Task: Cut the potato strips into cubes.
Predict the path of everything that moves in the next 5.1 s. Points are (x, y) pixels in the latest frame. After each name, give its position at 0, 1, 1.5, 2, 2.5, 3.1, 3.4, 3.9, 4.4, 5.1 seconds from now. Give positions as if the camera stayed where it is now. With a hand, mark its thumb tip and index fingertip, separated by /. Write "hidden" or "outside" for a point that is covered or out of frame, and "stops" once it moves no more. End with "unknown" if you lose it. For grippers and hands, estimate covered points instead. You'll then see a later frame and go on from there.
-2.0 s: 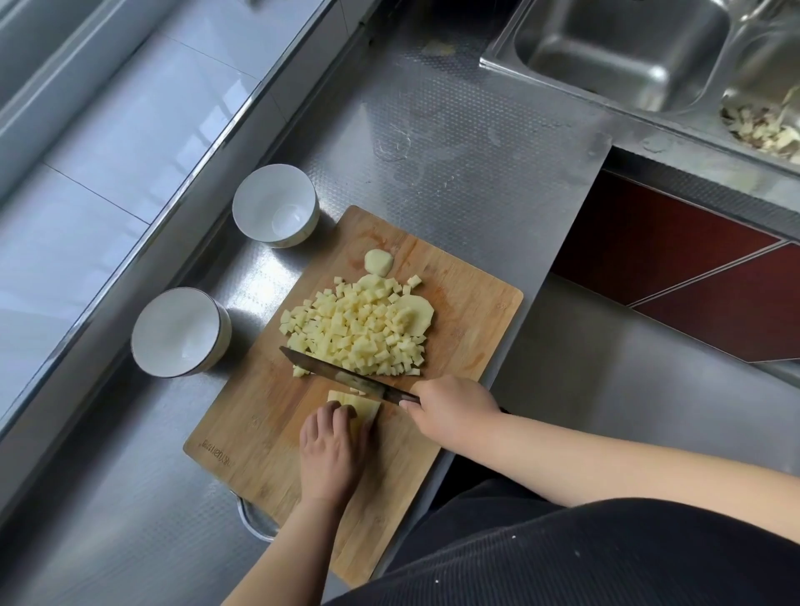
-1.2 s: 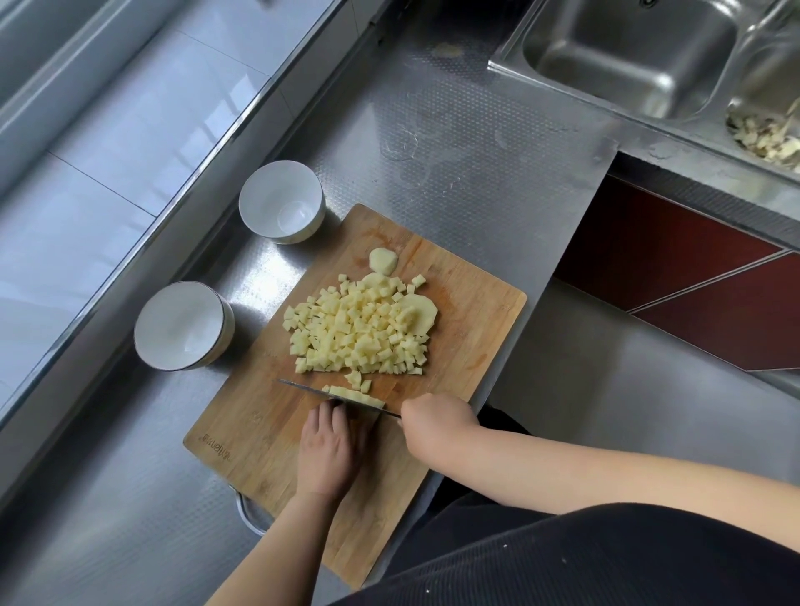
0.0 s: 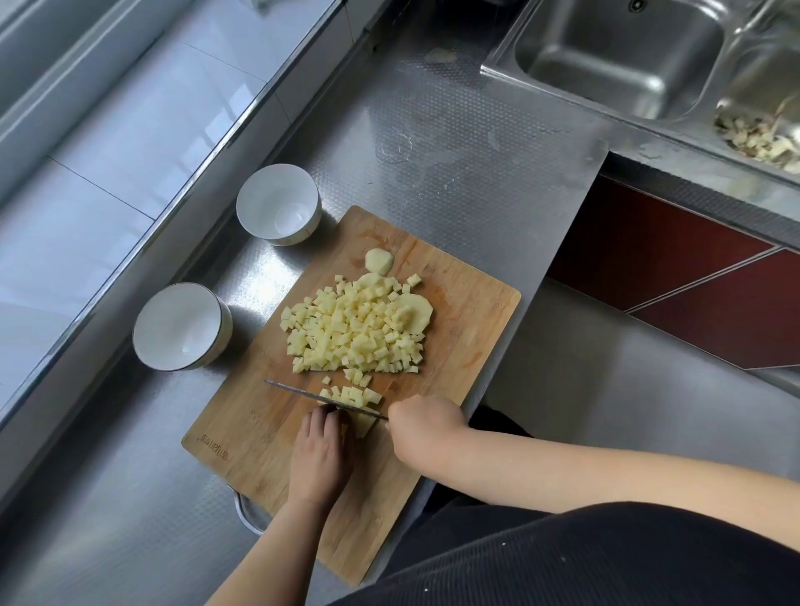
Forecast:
cleaver with wooden handle: (346, 406) (358, 392) (349, 416) (354, 412) (351, 405) (347, 424) (348, 418) (358, 400) (358, 415) (388, 327)
left hand: (348, 447)/(337, 420) (348, 430)/(339, 427) (341, 440)/(332, 439) (345, 438)/(337, 438) (339, 445)/(334, 435) (337, 453)/(331, 440) (342, 438)/(336, 435) (326, 410)/(327, 412) (300, 422)/(296, 418) (358, 371)/(339, 344)
right hand: (401, 416)/(404, 421) (395, 406)/(411, 413) (394, 425)/(406, 433) (398, 426)/(415, 434) (391, 420)/(409, 427) (399, 433)/(409, 438) (392, 427)/(410, 432) (392, 413)/(407, 417) (395, 418)/(413, 416) (410, 347)/(422, 357)

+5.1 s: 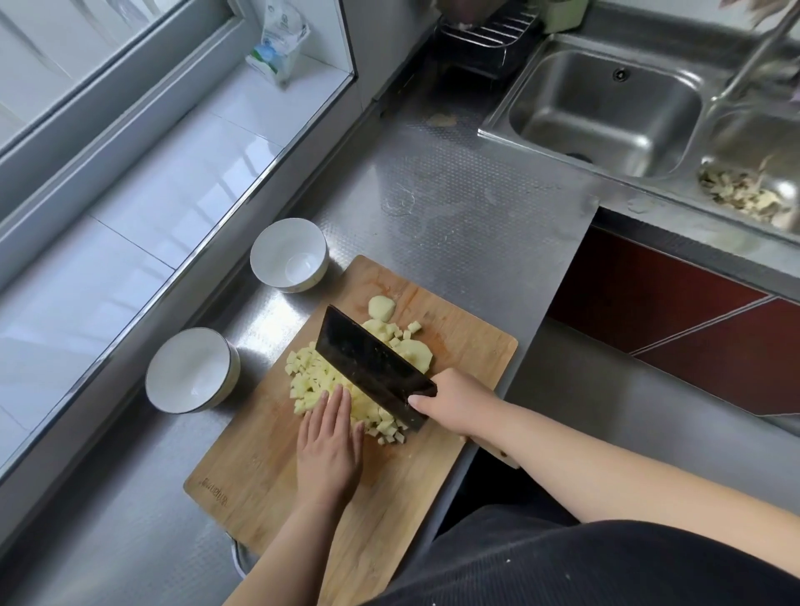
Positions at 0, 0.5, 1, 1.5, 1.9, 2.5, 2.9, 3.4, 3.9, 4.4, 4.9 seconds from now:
cleaver with wooden handle: (388, 375) (420, 323) (453, 299) (447, 300) (453, 302) (439, 307) (415, 315) (403, 336) (402, 344) (404, 340) (433, 301)
large potato slice: (416, 355) (416, 355) (416, 355) (424, 358) (417, 366) (390, 344) (378, 346) (361, 354) (304, 444) (337, 453) (339, 457)
left hand: (358, 418)/(341, 389) (355, 369)/(356, 345) (431, 365)/(416, 320) (429, 367)/(416, 328) (424, 346)/(411, 343) (385, 342)/(379, 345) (366, 347)/(367, 352) (344, 361)/(359, 360) (298, 463)/(293, 446) (345, 434)/(330, 421) (372, 331)/(346, 309)
right hand: (408, 395)/(420, 404) (445, 345)/(460, 360) (476, 322)/(487, 339) (469, 322)/(476, 335) (474, 322)/(488, 342) (461, 328)/(476, 345) (438, 336)/(449, 356) (422, 356)/(430, 375) (421, 364)/(428, 382) (424, 362)/(430, 379) (449, 324)/(456, 341)

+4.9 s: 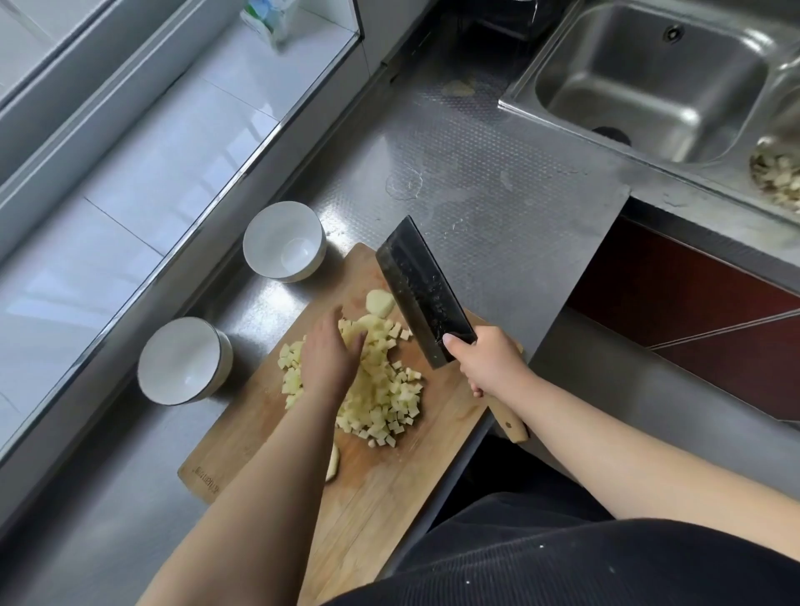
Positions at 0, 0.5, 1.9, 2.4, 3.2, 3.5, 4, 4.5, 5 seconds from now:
cleaver with wooden handle: (430, 306) (447, 304) (434, 311) (365, 382) (349, 421) (345, 442) (356, 432) stops
large potato slice: (331, 462) (331, 462) (331, 462) (331, 462) (320, 464) (315, 471) (353, 474) (352, 471) (344, 477)
smaller potato slice: (370, 325) (372, 325) (336, 304) (287, 430) (319, 454) (313, 461) (352, 466) (351, 462) (344, 470)
left hand: (366, 331)/(340, 306) (403, 334)/(356, 305) (343, 315)/(335, 317) (273, 429)/(271, 421) (332, 460)/(308, 431) (326, 471)/(293, 438) (352, 485)/(350, 442) (368, 471)/(335, 442) (339, 483)/(352, 436)
right hand: (445, 333)/(452, 351) (462, 331)/(471, 343) (450, 336)/(455, 352) (393, 392)/(399, 402) (375, 434)/(386, 437) (373, 451)/(387, 454) (389, 441)/(404, 437) stops

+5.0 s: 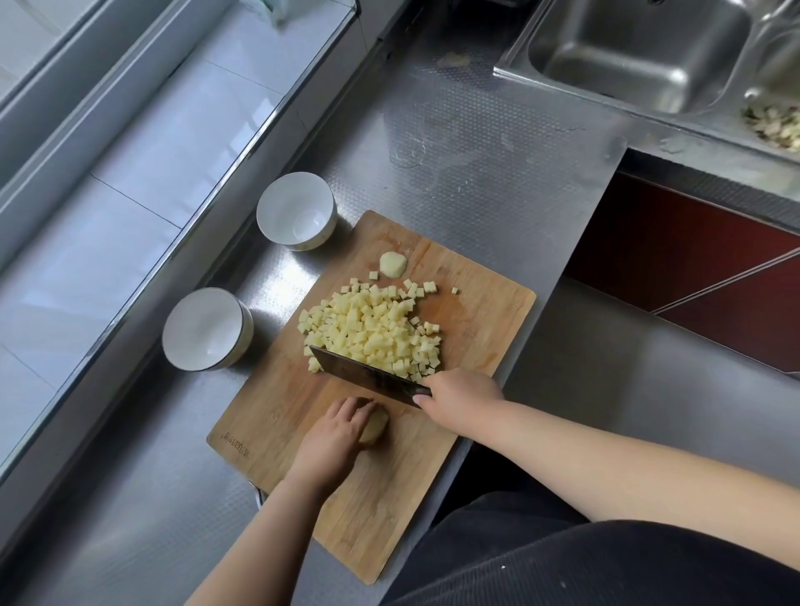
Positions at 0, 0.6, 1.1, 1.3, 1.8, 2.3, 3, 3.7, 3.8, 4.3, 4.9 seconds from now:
cleaver with wooden handle: (382, 382) (382, 384) (370, 398) (368, 408) (383, 403) (370, 415) (385, 404) (380, 415) (385, 408) (366, 426) (373, 425)
left hand: (367, 434)/(376, 390) (384, 434)/(364, 389) (367, 450)/(369, 429) (364, 443)/(368, 427) (364, 446)/(368, 429) (359, 454)/(364, 433) (365, 450)/(369, 437) (364, 446)/(367, 438) (363, 449)/(367, 440) (362, 448)/(361, 439) (347, 430)/(346, 427)
right hand: (416, 388)/(424, 380) (416, 389)/(428, 392) (424, 400)/(426, 404) (431, 410)/(428, 411) (441, 408)/(443, 410) (445, 418)/(438, 425) (429, 412)/(446, 416) (437, 420)/(445, 425) (426, 418)/(444, 421) (438, 431)/(435, 439) (436, 428)/(440, 432)

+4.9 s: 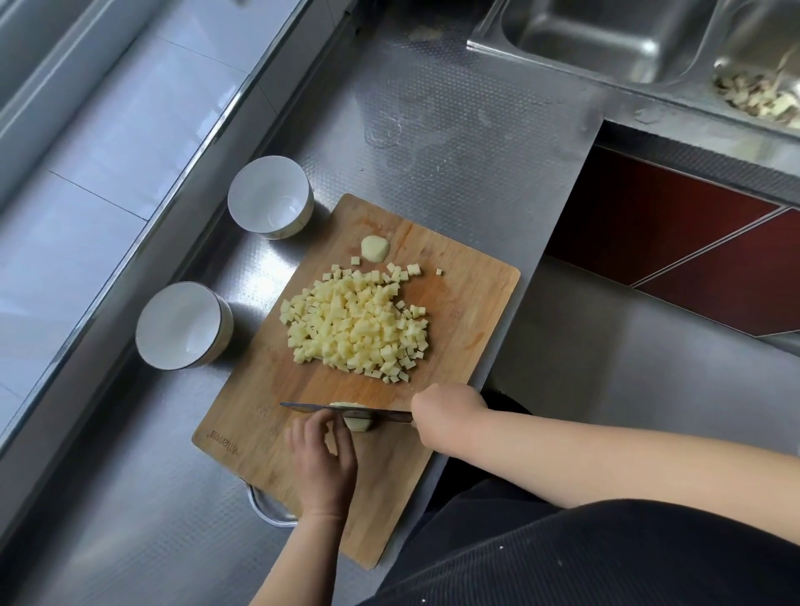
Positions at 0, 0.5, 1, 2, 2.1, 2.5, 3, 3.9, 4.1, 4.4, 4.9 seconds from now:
cleaver with wooden handle: (364, 412) (363, 414) (363, 417) (388, 393) (397, 393) (406, 375) (410, 347) (380, 327) (385, 320) (391, 310) (403, 325)
large potato slice: (356, 421) (356, 422) (358, 421) (356, 424) (358, 428) (356, 414) (356, 414) (359, 411) (360, 407) (353, 398) (345, 404)
left hand: (338, 418)/(336, 415) (366, 402)/(363, 394) (356, 410)/(366, 404) (357, 388)/(361, 391) (354, 387)/(356, 392) (344, 327)/(353, 366) (333, 346)/(348, 360) (372, 431)/(363, 368) (370, 421)/(363, 368) (370, 402)/(344, 368) (266, 361)/(277, 366)
right hand: (428, 411)/(432, 414) (425, 410)/(430, 415) (426, 401)/(425, 408) (436, 387)/(460, 378) (448, 385)/(469, 374) (452, 371)/(469, 360) (458, 351)/(474, 350) (431, 348)/(425, 317) (435, 342)/(430, 312) (441, 332)/(438, 306) (454, 345)/(446, 312)

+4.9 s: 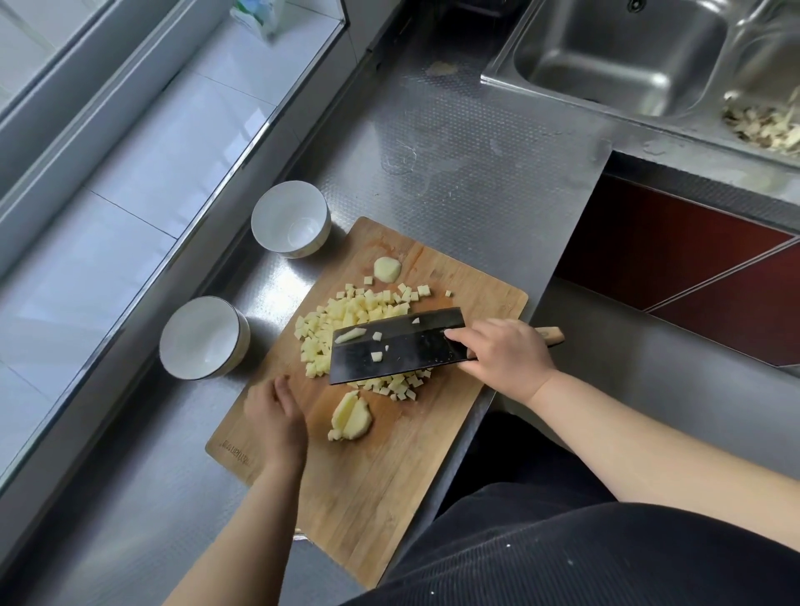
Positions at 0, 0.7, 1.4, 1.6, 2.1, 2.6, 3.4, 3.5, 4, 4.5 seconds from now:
cleaver with wooden handle: (411, 345) (414, 363) (385, 361) (377, 368) (360, 400) (356, 404) (366, 394) (360, 398) (358, 414) (359, 402)
left hand: (279, 375)/(290, 380) (308, 339)/(308, 338) (360, 414)/(336, 391) (367, 423)/(343, 398) (350, 430)/(345, 414) (347, 430)/(345, 409) (346, 429)/(345, 414) (345, 430)/(344, 416) (346, 432)/(345, 413) (341, 431)/(340, 419)
right hand: (460, 366)/(454, 333) (471, 383)/(458, 353) (428, 369)/(416, 355) (415, 388)/(418, 388) (409, 422)/(409, 414) (411, 430)/(409, 425) (414, 420)/(418, 424) (411, 423)/(412, 420) (416, 441)/(413, 435) (406, 422)/(413, 430)

